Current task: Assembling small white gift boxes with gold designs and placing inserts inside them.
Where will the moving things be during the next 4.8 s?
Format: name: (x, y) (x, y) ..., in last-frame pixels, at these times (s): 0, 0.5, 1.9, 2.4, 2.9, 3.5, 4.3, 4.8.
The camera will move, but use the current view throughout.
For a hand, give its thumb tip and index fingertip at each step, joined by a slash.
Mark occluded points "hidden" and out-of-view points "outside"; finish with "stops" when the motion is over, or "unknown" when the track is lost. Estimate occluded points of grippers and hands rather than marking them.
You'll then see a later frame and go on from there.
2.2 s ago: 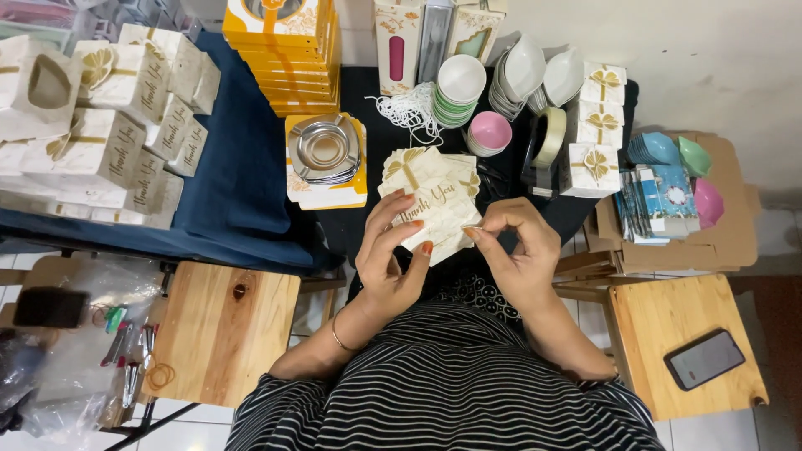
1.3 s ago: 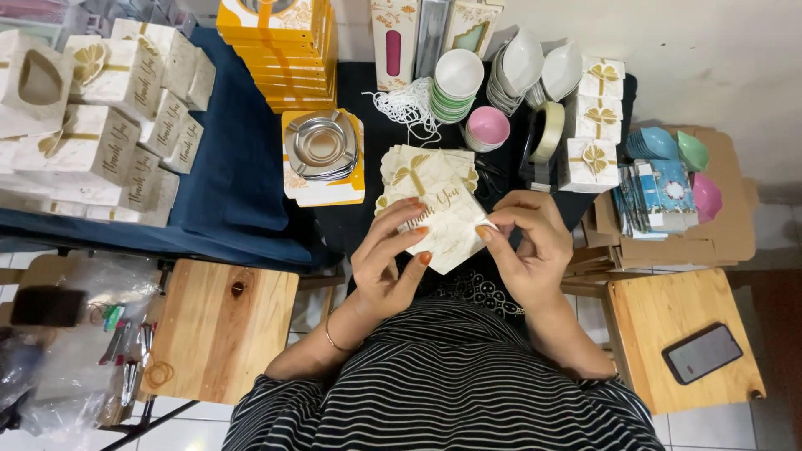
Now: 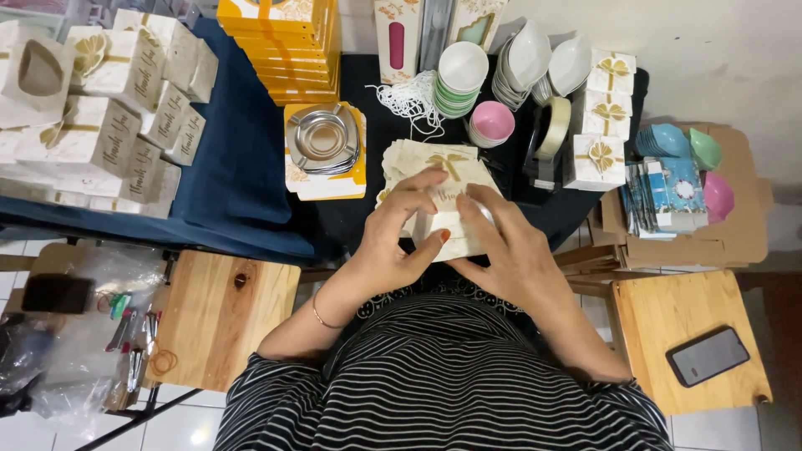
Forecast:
white Thank You gift box with gold bow: (454, 207) (474, 197) (467, 203) (456, 200) (466, 190) (458, 204) (438, 195) (439, 196)
left hand: (447, 228)/(439, 207) (452, 225)/(439, 224) (407, 211)/(405, 181) (438, 236)/(436, 188) (441, 233)/(444, 200) (441, 266)/(406, 166) (434, 227)/(407, 166) (434, 253)/(398, 195)
right hand: (453, 248)/(460, 198) (455, 229)/(481, 183) (454, 237)/(473, 188) (449, 245)/(456, 202) (518, 223)/(514, 167) (464, 262)/(509, 164) (451, 231)/(478, 163) (475, 207)/(487, 177)

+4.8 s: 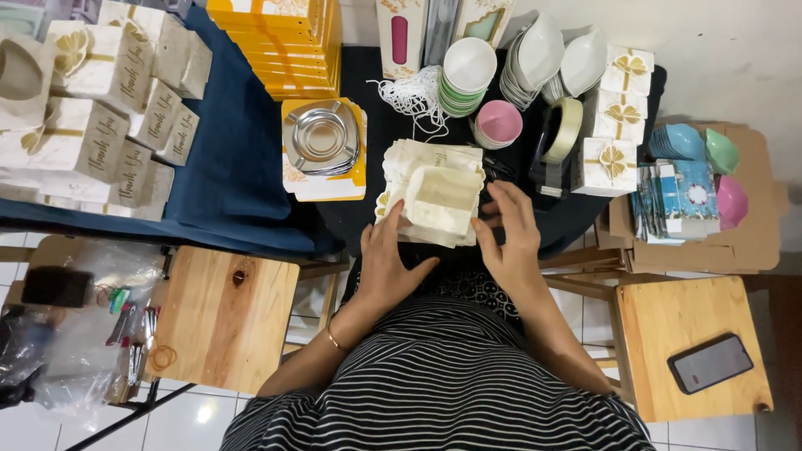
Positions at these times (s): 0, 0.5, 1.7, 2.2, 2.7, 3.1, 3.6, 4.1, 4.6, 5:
small round pink bowl: (500, 121) (500, 121) (500, 121) (500, 121) (492, 122) (494, 124) (496, 122) (491, 155) (443, 199) (441, 199)
left hand: (434, 260)/(399, 200) (434, 242)/(425, 154) (417, 240)/(394, 161) (424, 238)/(411, 165) (426, 236)/(416, 161) (429, 237)/(422, 162) stops
right hand: (477, 217)/(491, 185) (461, 233)/(461, 209) (466, 205)/(460, 197) (477, 197)/(464, 186) (486, 140)/(493, 104) (485, 144)/(488, 103) (485, 144)/(491, 103) (483, 175)/(492, 128) (435, 225)/(434, 186) (428, 222)/(439, 184)

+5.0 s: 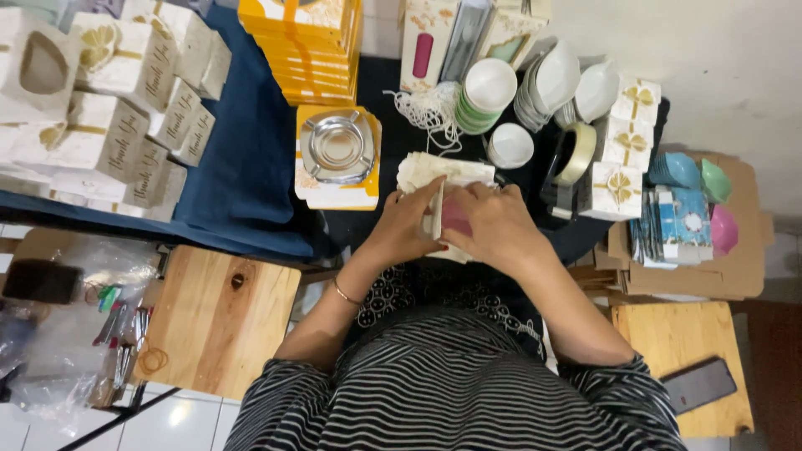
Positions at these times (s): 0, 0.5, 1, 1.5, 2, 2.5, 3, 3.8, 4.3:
left hand: (449, 251)/(444, 177) (449, 250)/(443, 178) (448, 249)/(443, 177) (447, 249)/(438, 178) (442, 244)/(443, 193) (444, 241)/(453, 196) (442, 237)/(455, 202) (437, 235)/(448, 214) (441, 230)/(451, 216)
right hand: (443, 236)/(454, 198) (460, 219)/(461, 195) (492, 204)/(482, 193) (482, 210)/(477, 197) (477, 213)/(476, 190) (472, 212)/(462, 184) (472, 213)/(466, 192) (479, 259)/(474, 210) (475, 233)/(474, 214)

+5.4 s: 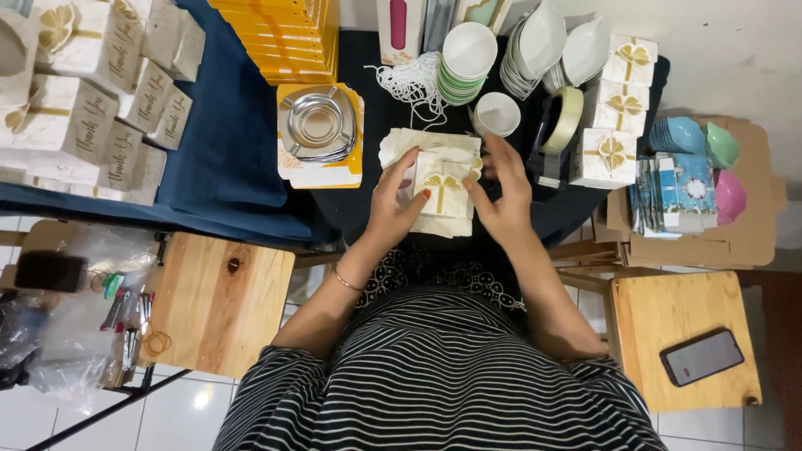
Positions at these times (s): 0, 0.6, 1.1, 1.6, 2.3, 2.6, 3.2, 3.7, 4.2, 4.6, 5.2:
left hand: (426, 192)/(417, 148) (431, 201)/(435, 181) (429, 194)/(429, 165) (416, 208)/(421, 179) (439, 186)/(437, 152) (442, 194)/(449, 170) (445, 186)/(445, 188) (447, 189)/(443, 188) (436, 180)/(434, 183) (429, 179)/(428, 182) (432, 177)/(435, 180)
right hand: (466, 178)/(483, 144) (446, 201)/(447, 187) (461, 208)/(479, 171) (457, 182)/(454, 166) (454, 192)/(446, 166) (457, 181)/(446, 175) (453, 183)/(444, 179) (454, 181)/(445, 176) (458, 178)/(451, 175) (455, 178)/(452, 176) (439, 191)/(442, 188)

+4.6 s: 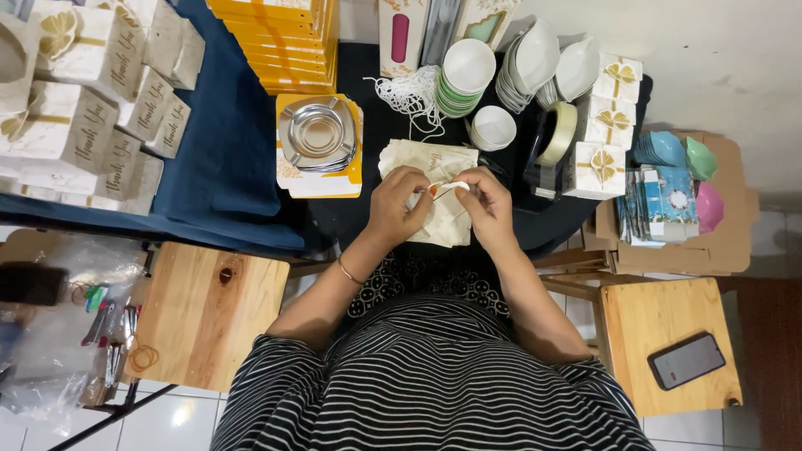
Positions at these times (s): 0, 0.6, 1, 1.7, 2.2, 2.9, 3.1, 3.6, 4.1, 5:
left hand: (431, 188)/(430, 191) (434, 186)/(437, 189) (438, 186)/(439, 188) (436, 191)/(441, 194) (437, 195)/(440, 196) (433, 182)/(439, 173) (436, 192)/(435, 170) (418, 191)/(420, 170) (441, 210)/(429, 169) (429, 193)/(424, 183)
right hand: (456, 187)/(452, 185) (440, 200)/(444, 197) (442, 202)/(444, 200) (445, 205)/(443, 209) (443, 209)/(442, 211) (443, 219)/(433, 212) (450, 221)/(439, 212) (472, 214)/(464, 206) (465, 203)/(460, 208) (467, 220)/(486, 175)

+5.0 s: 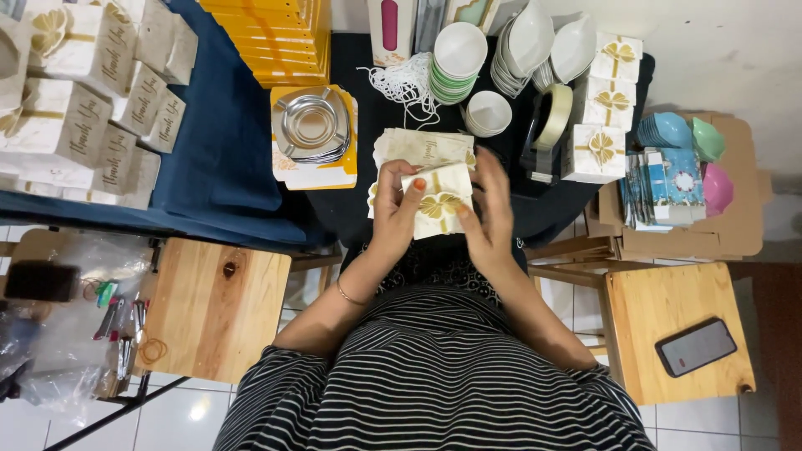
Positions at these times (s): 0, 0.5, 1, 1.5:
white Thank You gift box with gold bow: (439, 202) (435, 204) (457, 204) (495, 164)
left hand: (422, 180)/(417, 170) (424, 180)/(422, 175) (450, 184)/(443, 170) (442, 162)/(441, 138)
right hand: (459, 206)/(478, 159) (457, 205)/(468, 165) (481, 187)/(485, 150) (520, 166)/(535, 131)

